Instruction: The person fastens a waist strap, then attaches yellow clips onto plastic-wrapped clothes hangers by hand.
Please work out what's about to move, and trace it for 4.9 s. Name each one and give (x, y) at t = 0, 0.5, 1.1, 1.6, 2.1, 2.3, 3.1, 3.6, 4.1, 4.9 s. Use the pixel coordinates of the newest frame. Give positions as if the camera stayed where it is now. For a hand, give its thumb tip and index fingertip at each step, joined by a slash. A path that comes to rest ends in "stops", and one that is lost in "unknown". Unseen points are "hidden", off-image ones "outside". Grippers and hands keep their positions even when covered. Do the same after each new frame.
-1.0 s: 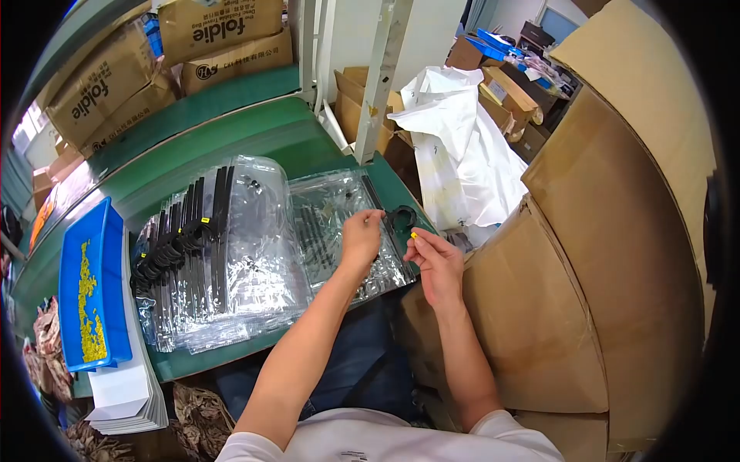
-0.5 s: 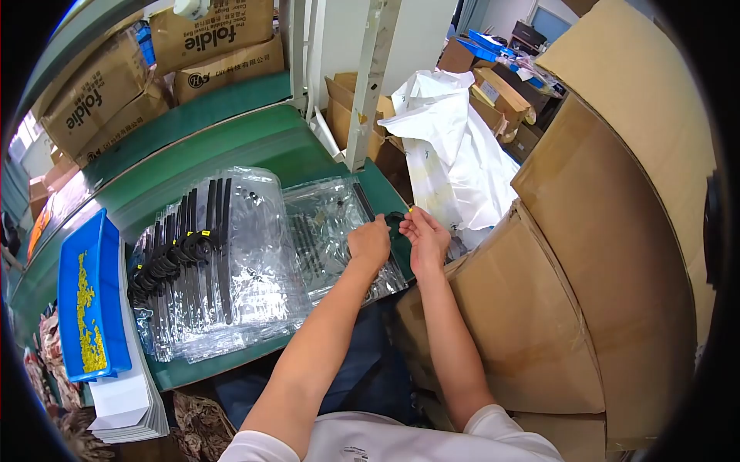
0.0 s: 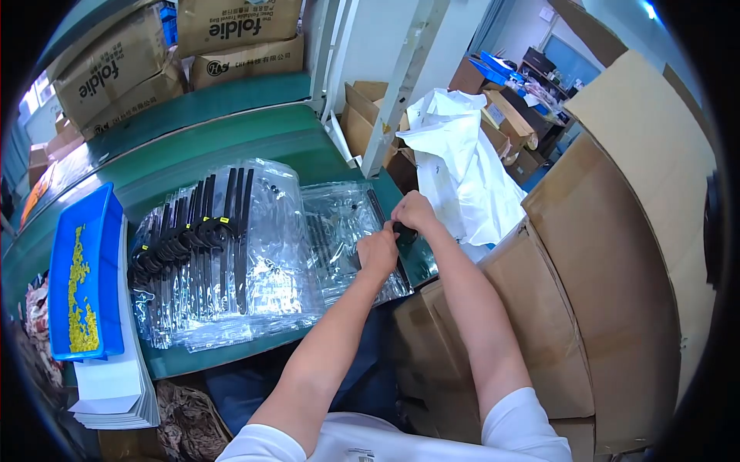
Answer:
black hanger with clear plastic bag: (349, 239) (350, 238) (350, 239) (350, 236) (344, 241) (258, 256) (259, 242) stops
black hanger with clear plastic bag: hidden hidden hidden hidden (324, 294) (324, 294) (324, 294) (324, 294) (380, 238) (356, 243)
small yellow clip: hidden hidden (400, 221) (395, 224) (280, 221) (218, 219) stops
small yellow clip: hidden hidden hidden hidden hidden hidden hidden (416, 257) (413, 208) hidden
handful of yellow clips: hidden hidden hidden hidden (364, 333) (367, 321) (377, 284) (382, 275) hidden hidden
left hand: (393, 234)/(387, 228) (393, 236)/(388, 229) (393, 237)/(387, 229) (394, 239)/(389, 230) (380, 314)/(387, 311) (385, 319)/(394, 328) (372, 261)/(392, 265) (381, 254)/(394, 256) (395, 233)/(388, 228) (389, 233)/(385, 226)
right hand: (406, 213)/(403, 215) (403, 218)/(398, 222) (408, 224)/(403, 224) (407, 225)/(406, 223) (346, 167)/(346, 173) (234, 193)/(245, 199) (396, 288)/(388, 279) (416, 267)/(414, 252) (417, 215)/(412, 208) (403, 202)/(399, 204)

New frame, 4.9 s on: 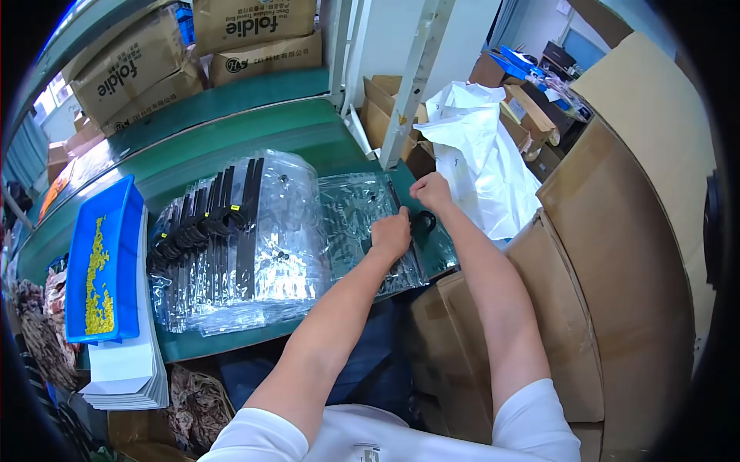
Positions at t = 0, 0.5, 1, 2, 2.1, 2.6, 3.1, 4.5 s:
black hanger with clear plastic bag: (363, 228) (362, 229) (349, 234) (361, 225) (361, 225) (361, 227) (365, 229) (268, 234)
small yellow clip: hidden hidden hidden hidden hidden (413, 213) (416, 216) (225, 212)
left hand: (406, 224)/(402, 217) (404, 226)/(400, 218) (398, 227)/(393, 225) (407, 227)/(402, 219) (407, 227)/(402, 220) (403, 231)/(400, 224) (401, 231)/(399, 226) (61, 283)/(69, 279)
right hand: (421, 193)/(416, 195) (418, 212)/(415, 215) (409, 209)/(410, 213) (424, 207)/(425, 211) (424, 207)/(425, 212) (422, 221)/(423, 219) (425, 219)/(423, 215) (338, 355)/(332, 353)

